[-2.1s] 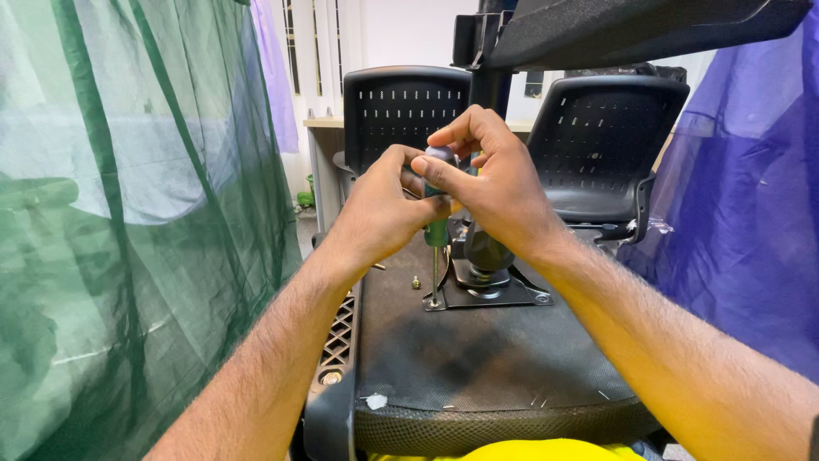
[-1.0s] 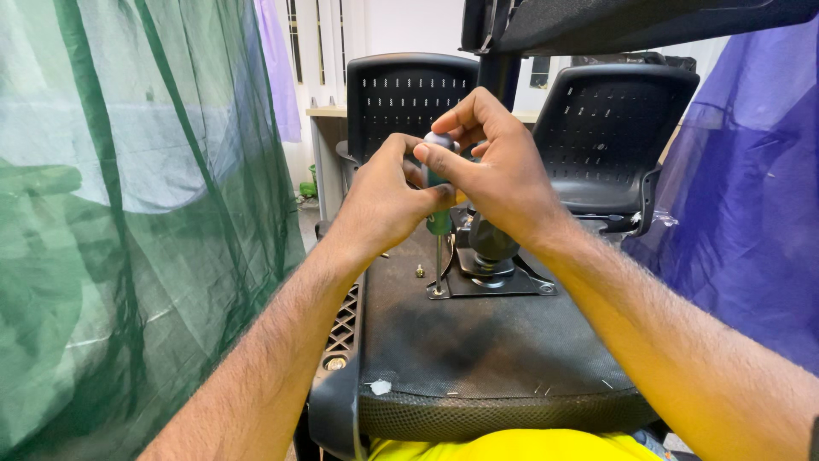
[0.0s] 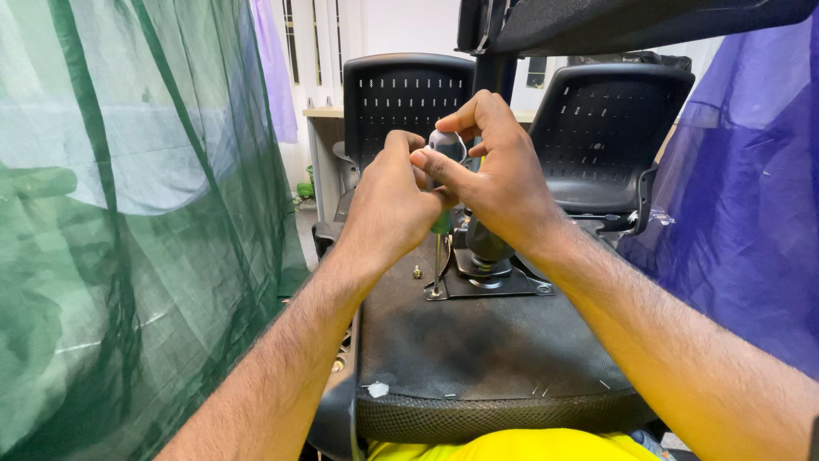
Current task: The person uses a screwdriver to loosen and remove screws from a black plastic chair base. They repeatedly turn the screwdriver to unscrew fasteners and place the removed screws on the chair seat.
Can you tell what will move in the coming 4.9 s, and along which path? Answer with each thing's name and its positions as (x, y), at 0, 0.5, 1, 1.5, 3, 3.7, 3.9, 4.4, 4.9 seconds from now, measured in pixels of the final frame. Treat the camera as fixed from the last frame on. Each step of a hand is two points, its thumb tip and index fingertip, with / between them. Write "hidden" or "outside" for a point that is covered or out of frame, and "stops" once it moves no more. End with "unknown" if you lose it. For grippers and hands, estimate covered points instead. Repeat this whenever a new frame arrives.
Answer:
left hand: (454, 192)/(417, 149) (438, 187)/(427, 140) (464, 191)/(427, 145) (440, 194)/(438, 141) (461, 199)/(431, 151) (446, 193)/(430, 140) (454, 194)/(426, 139) (453, 197)/(442, 144) (458, 199)/(428, 140)
right hand: (417, 161)/(446, 132) (463, 140)/(447, 132) (422, 149)/(451, 135) (463, 135)/(453, 134) (427, 154)/(445, 137) (452, 137)/(440, 131) (424, 168)/(439, 137) (442, 154)/(438, 130) (447, 144)/(441, 136)

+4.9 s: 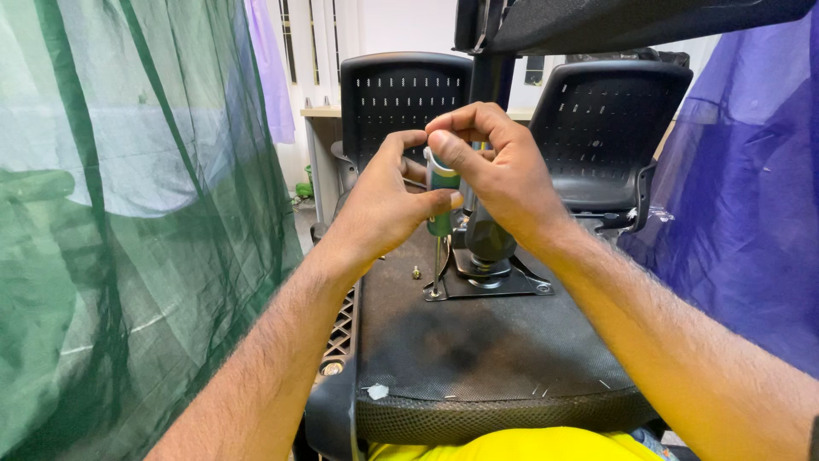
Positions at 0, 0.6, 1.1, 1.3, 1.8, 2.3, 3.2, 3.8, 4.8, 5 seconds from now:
left hand: (454, 198)/(423, 139) (447, 186)/(432, 137) (453, 194)/(418, 142) (458, 197)/(421, 141) (446, 185)/(437, 155) (456, 192)/(427, 149) (446, 188)/(429, 140) (455, 180)/(424, 137) (447, 182)/(428, 140) (441, 192)/(427, 140)
right hand: (441, 143)/(436, 135) (459, 141)/(437, 126) (425, 157)/(436, 135) (419, 158)/(446, 131) (461, 141)/(447, 127) (425, 156)/(450, 133) (451, 136)/(441, 131) (438, 142)/(443, 131) (454, 139)/(445, 124) (462, 133)/(443, 126)

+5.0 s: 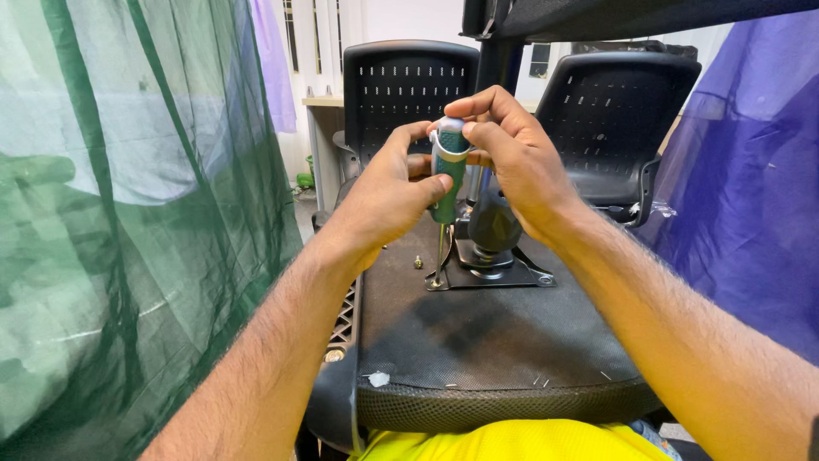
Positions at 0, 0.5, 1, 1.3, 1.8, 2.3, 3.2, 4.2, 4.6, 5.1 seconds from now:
left hand: (447, 183)/(432, 131) (466, 189)/(427, 138) (450, 183)/(425, 132) (468, 188)/(438, 137) (452, 171)/(441, 128) (465, 182)/(429, 131) (461, 185)/(442, 133) (452, 183)/(436, 137) (464, 194)/(433, 147) (450, 181)/(437, 131)
right hand: (469, 124)/(451, 117) (436, 150)/(454, 121) (472, 134)/(453, 117) (431, 153)/(453, 116) (467, 133)/(456, 119) (425, 160)/(454, 123) (457, 126)/(454, 125) (460, 147)/(453, 121) (429, 160)/(455, 123) (464, 142)/(455, 123)

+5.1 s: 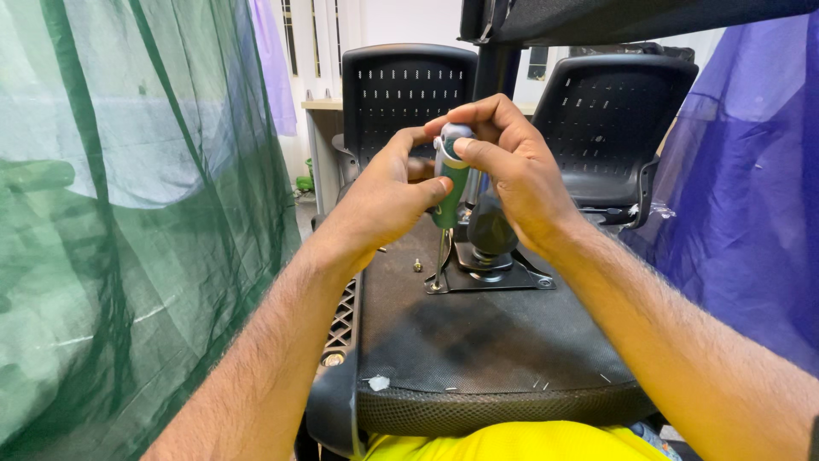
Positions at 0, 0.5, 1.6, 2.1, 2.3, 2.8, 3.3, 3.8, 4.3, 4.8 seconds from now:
left hand: (448, 183)/(435, 133) (463, 189)/(432, 144) (446, 183)/(423, 139) (445, 182)/(427, 132) (452, 188)/(421, 137) (452, 180)/(427, 130) (457, 190)/(428, 144) (451, 178)/(435, 132) (465, 190)/(430, 138) (444, 177)/(433, 135)
right hand: (461, 144)/(452, 125) (427, 159)/(453, 123) (425, 163)/(446, 120) (467, 141)/(447, 117) (430, 149)/(449, 120) (446, 147)/(455, 121) (436, 146)/(452, 121) (459, 139)/(457, 120) (431, 152)/(454, 122) (459, 139)/(448, 122)

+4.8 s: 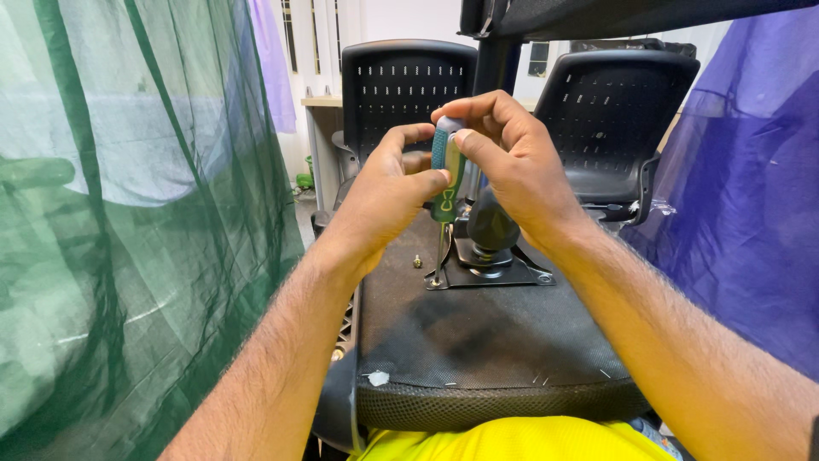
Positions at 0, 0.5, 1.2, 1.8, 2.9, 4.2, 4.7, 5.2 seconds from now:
left hand: (445, 174)/(433, 131) (468, 191)/(432, 142) (458, 179)/(434, 137) (459, 180)/(440, 143) (454, 177)/(443, 134) (449, 181)/(429, 130) (464, 184)/(425, 131) (450, 182)/(427, 126)
right hand: (460, 135)/(449, 118) (432, 151)/(461, 121) (470, 129)/(453, 117) (458, 141)/(456, 122) (458, 140)/(448, 113) (456, 147)/(445, 121) (428, 159)/(454, 122) (465, 134)/(446, 119)

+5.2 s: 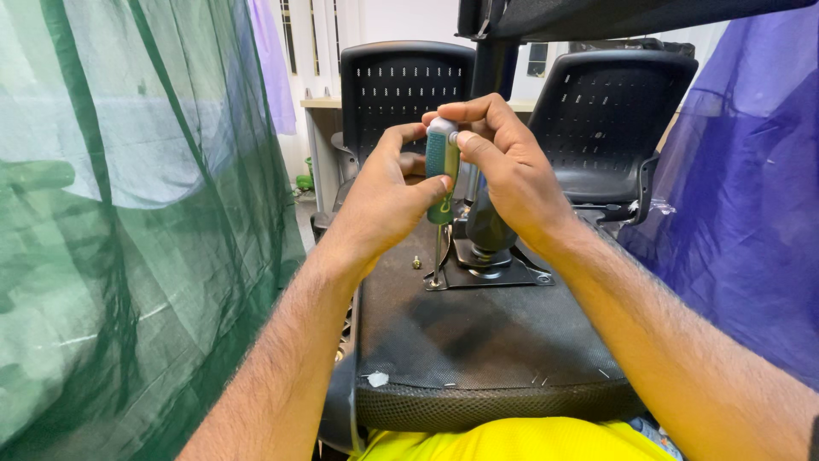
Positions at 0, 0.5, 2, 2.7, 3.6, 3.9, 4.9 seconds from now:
left hand: (449, 182)/(425, 126) (468, 192)/(429, 145) (441, 183)/(428, 130) (463, 196)/(432, 141) (462, 186)/(426, 167) (464, 172)/(452, 156) (466, 187)/(451, 161)
right hand: (463, 134)/(444, 119) (426, 154)/(443, 123) (470, 143)/(449, 123) (431, 156)/(461, 125) (423, 149)/(459, 123) (437, 142)/(454, 122) (440, 148)/(452, 121)

